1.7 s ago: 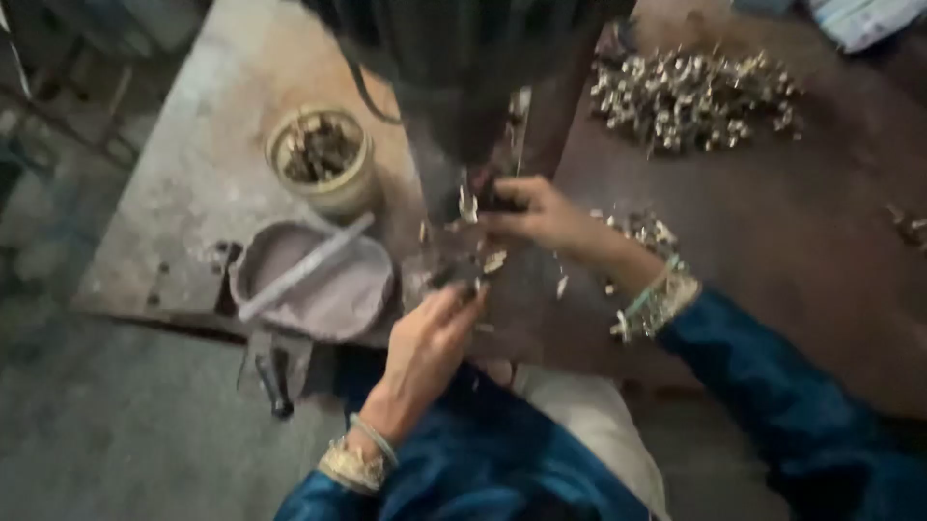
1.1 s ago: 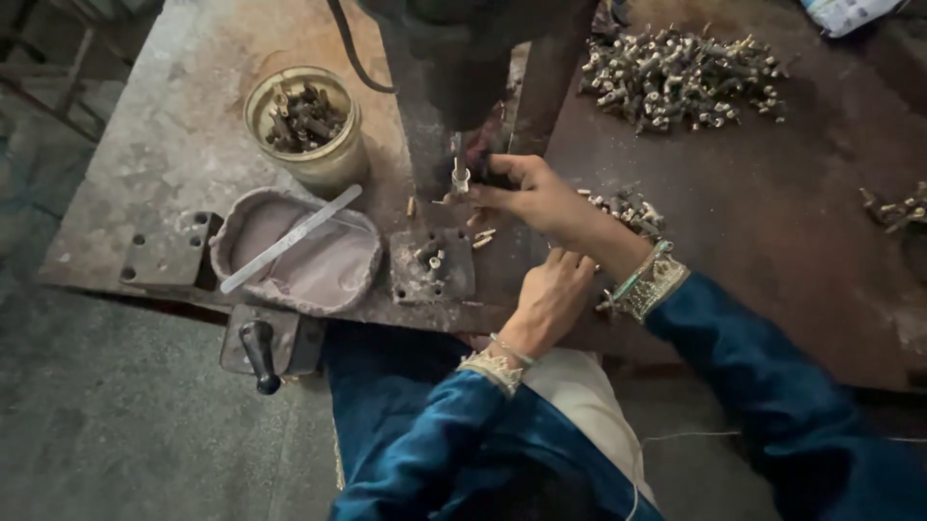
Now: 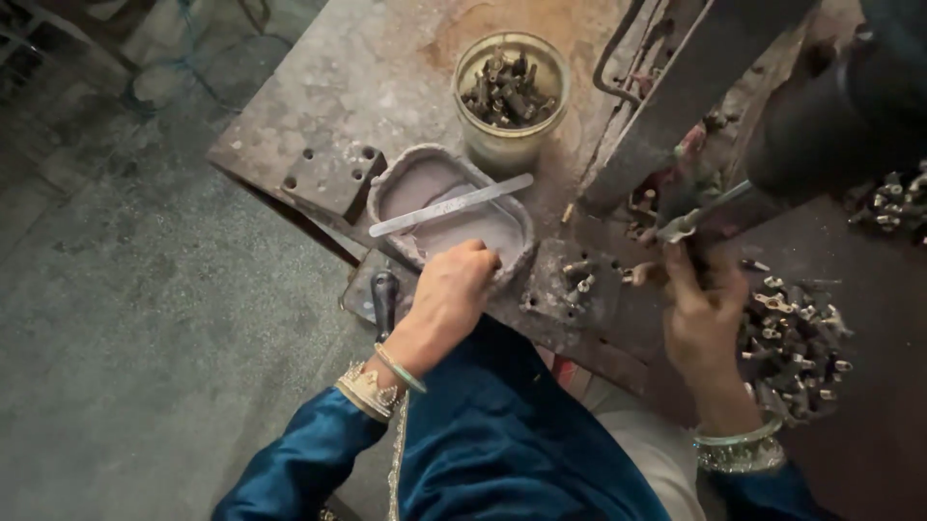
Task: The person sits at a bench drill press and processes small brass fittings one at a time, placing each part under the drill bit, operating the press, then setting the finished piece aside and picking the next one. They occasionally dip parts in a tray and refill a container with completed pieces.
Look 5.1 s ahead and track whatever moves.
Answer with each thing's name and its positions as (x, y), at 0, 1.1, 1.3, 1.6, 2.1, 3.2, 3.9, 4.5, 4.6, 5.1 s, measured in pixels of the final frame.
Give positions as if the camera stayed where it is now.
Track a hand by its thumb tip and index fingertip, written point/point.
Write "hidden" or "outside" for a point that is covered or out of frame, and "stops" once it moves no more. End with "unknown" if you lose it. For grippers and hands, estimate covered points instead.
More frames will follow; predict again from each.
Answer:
dark rag: (698, 258) (701, 239) (698, 251) (703, 239) (683, 232) (698, 258) (645, 280) (606, 272) (632, 276) (688, 250)
brass fitting: (678, 230) (676, 220) (680, 227) (678, 215) (657, 213) (673, 231) (646, 267) (534, 117) hidden hidden
brass fitting: (582, 287) (582, 287) (582, 287) (582, 287) (582, 287) (582, 287) (593, 280) (601, 274) (602, 274) (692, 227)
left hand: (487, 279)/(487, 273) (567, 345)/(568, 335) (551, 395)/(557, 383) (568, 383)/(575, 368) (662, 356)/(662, 338) (568, 270)/(574, 253) (609, 266)/(652, 231) (537, 155)/(538, 120) (585, 254)/(590, 226) (678, 242)/(679, 215)
right hand: (673, 244)/(668, 230) (679, 239)/(669, 229) (677, 242)/(667, 231) (673, 236)/(662, 219) (654, 232)/(643, 215) (674, 249)/(659, 234) (628, 292)/(625, 266) (619, 315)/(601, 282) (623, 294)/(639, 269) (664, 248)/(657, 232)

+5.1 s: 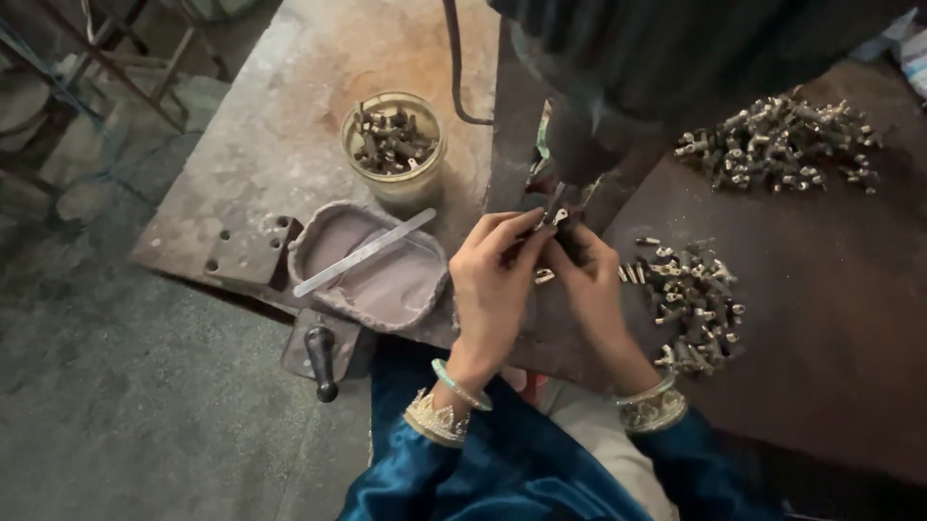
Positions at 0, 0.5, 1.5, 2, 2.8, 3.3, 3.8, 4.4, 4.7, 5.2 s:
dark rag: (569, 239) (554, 221) (562, 230) (569, 219) (563, 245) (580, 266) (536, 251) (576, 267) (559, 267) (566, 232)
brass fitting: (558, 219) (535, 213) (533, 230) (542, 215) (542, 223) (549, 223) (545, 247) (540, 277) (537, 245) (544, 222)
brass fitting: hidden hidden (518, 311) (505, 292) stops
small brass pin: hidden hidden hidden hidden (410, 301) (484, 318) hidden hidden hidden hidden
left hand: (542, 233)/(535, 210) (634, 279)/(651, 251) (501, 343)/(527, 311) (567, 322)/(568, 314) (398, 307)/(403, 292) (482, 333)/(478, 322) (492, 277)/(481, 266) (531, 298)/(530, 262) (534, 265)/(525, 242) (488, 311)/(497, 277)
right hand: (548, 241)/(542, 229) (526, 234)/(518, 224) (547, 244)/(537, 222) (551, 230)/(535, 218) (543, 243)/(533, 230) (567, 259)/(575, 245) (539, 256)/(542, 232) (557, 288)/(557, 255) (541, 277)/(538, 254) (547, 236)/(533, 222)

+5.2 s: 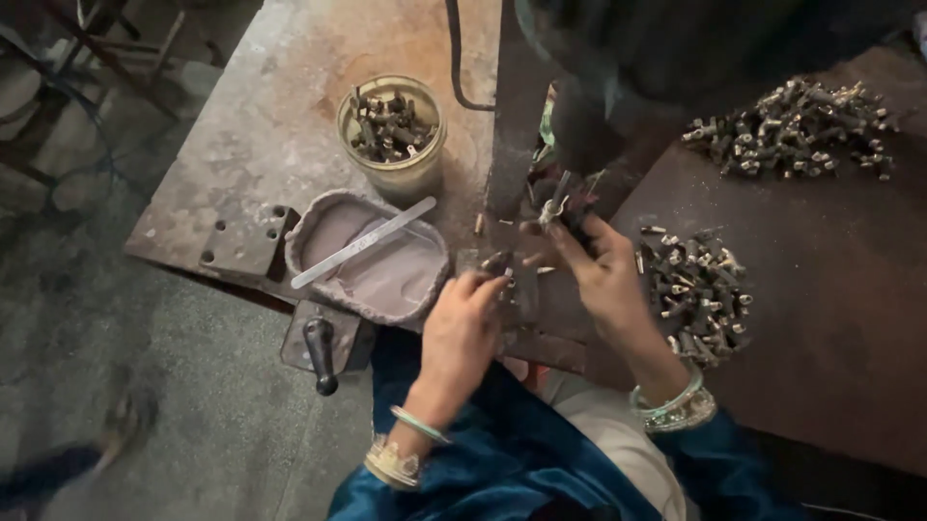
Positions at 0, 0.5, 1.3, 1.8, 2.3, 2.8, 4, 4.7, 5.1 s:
dark rag: (577, 224) (580, 240) (575, 223) (577, 234) (580, 234) (576, 274) (549, 268) (580, 229) (560, 210)
brass fitting: (552, 211) (554, 218) (546, 215) (547, 216) (554, 222) (548, 256) hidden hidden hidden
brass fitting: (510, 288) (510, 288) (510, 288) (510, 288) (510, 288) (510, 288) (520, 283) (557, 209) (540, 205)
left hand: (495, 306)/(504, 272) (498, 304)/(502, 265) (504, 304)/(498, 279) (497, 312)/(489, 284) (496, 281)/(481, 247) (481, 297)/(494, 260) (487, 265)/(489, 255) (532, 265)/(521, 236) (619, 230)/(643, 207)
right hand: (557, 229)/(541, 214) (553, 234)/(545, 222) (554, 231)/(545, 219) (554, 236)/(545, 227) (558, 241)/(548, 231) (555, 274)/(544, 261) (544, 293)/(538, 264) (557, 233)/(550, 222) (540, 230)/(531, 220)

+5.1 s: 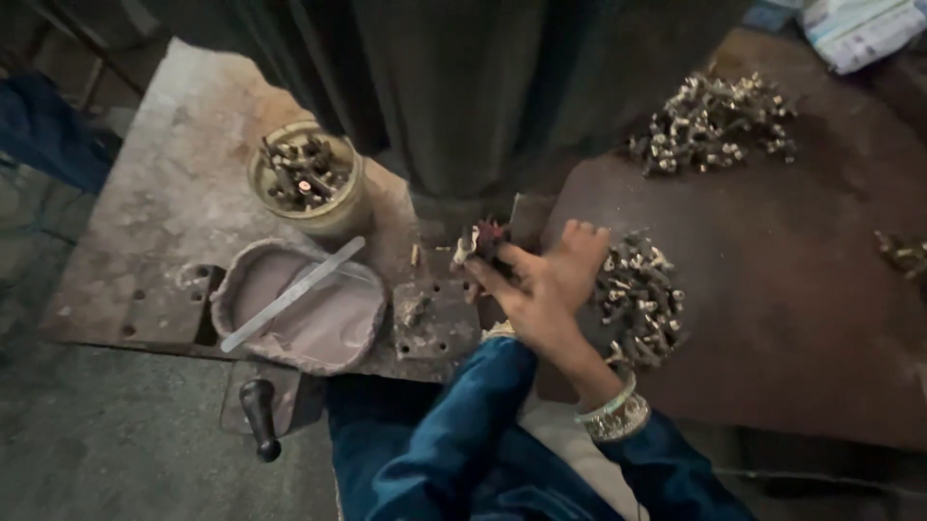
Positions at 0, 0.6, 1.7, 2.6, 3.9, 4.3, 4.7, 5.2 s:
dark rag: (491, 246) (497, 232) (507, 261) (504, 267) (504, 270) (499, 273) (517, 286) (497, 316)
brass fitting: (466, 246) (472, 248) (476, 254) (465, 256) (472, 257) (468, 263) (471, 271) (459, 317)
brass fitting: hidden (511, 364) (453, 333) (453, 333) (453, 333) (453, 333) hidden hidden
small brass pin: hidden hidden hidden (386, 339) (431, 314) hidden hidden hidden
left hand: (565, 250)/(584, 227) (507, 376)/(515, 355) (425, 379)/(434, 363) (373, 364)/(374, 349) (438, 338)/(427, 308) (426, 360)/(417, 331) (425, 325)/(417, 307) (456, 337)/(452, 320)
right hand: (473, 268)/(465, 258) (490, 257)/(471, 246) (489, 267)/(480, 255) (481, 262)/(475, 250) (487, 264)/(479, 253) (480, 275)/(469, 266) (502, 299)/(494, 279) (488, 337)/(484, 314)

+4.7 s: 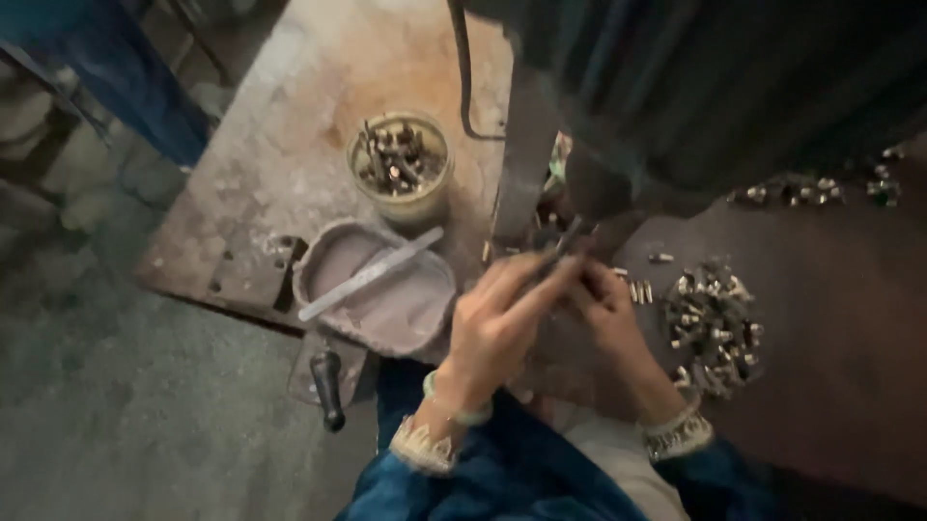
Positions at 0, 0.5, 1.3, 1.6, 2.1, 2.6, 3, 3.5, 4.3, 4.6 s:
dark rag: (582, 278) (563, 305) (574, 261) (585, 259) (578, 231) (578, 228) (582, 233) (581, 233) (586, 268) (582, 259)
brass fitting: (562, 253) (536, 297) hidden hidden hidden hidden hidden hidden hidden hidden
brass fitting: hidden hidden (553, 246) (566, 231) (551, 227) (545, 229) (552, 227) (554, 227) (562, 248) (559, 238)
brass fitting: hidden hidden hidden hidden hidden (572, 386) (567, 320) (516, 310) stops
left hand: (524, 299)/(525, 279) (532, 318)/(527, 301) (557, 274)/(551, 242) (553, 258)/(554, 227) (663, 313)/(687, 296) (569, 378)/(579, 370) (553, 352)/(576, 317) (584, 344)/(594, 325) (401, 328)/(409, 318) (401, 317)/(404, 303)
right hand: (566, 289)/(559, 268) (552, 324)/(549, 301) (560, 269)/(550, 252) (565, 257)/(561, 247) (558, 249)/(549, 233) (561, 250)/(547, 238) (569, 245)/(559, 232) (568, 245)/(554, 235) (564, 258)/(557, 251) (560, 257)/(556, 245)

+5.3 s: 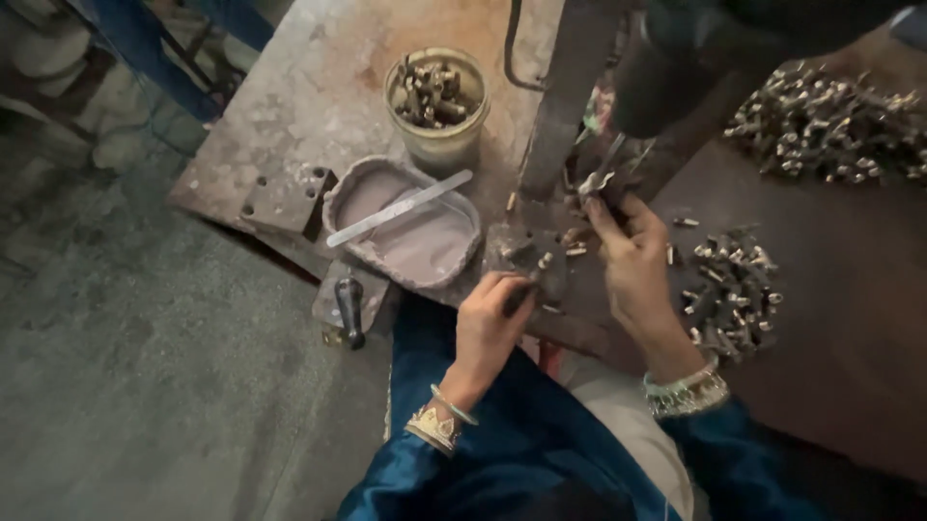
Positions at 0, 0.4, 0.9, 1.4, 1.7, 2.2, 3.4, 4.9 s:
dark rag: (614, 207) (610, 215) (611, 207) (595, 233) (588, 277) (580, 259) (608, 176) (614, 204)
brass fitting: (594, 184) (591, 194) (591, 188) (579, 206) (559, 252) hidden hidden hidden
brass fitting: (543, 265) (543, 265) (543, 265) (547, 263) (549, 262) (552, 260) (571, 181) (591, 184)
brass fitting: hidden hidden hidden hidden hidden hidden (688, 285) (543, 268)
left hand: (530, 296)/(523, 280) (521, 262)/(525, 241) (517, 282)/(509, 253) (556, 233)/(577, 190) (536, 258)/(534, 234) (534, 241)/(532, 218) (679, 298)/(673, 276) (616, 313)/(615, 296)
right hand: (596, 199)/(587, 189) (596, 203)/(587, 191) (593, 208)/(583, 193) (584, 241)/(579, 225) (566, 274)/(563, 258) (571, 276)/(583, 254) (588, 200)/(584, 183) (598, 198)/(588, 186)

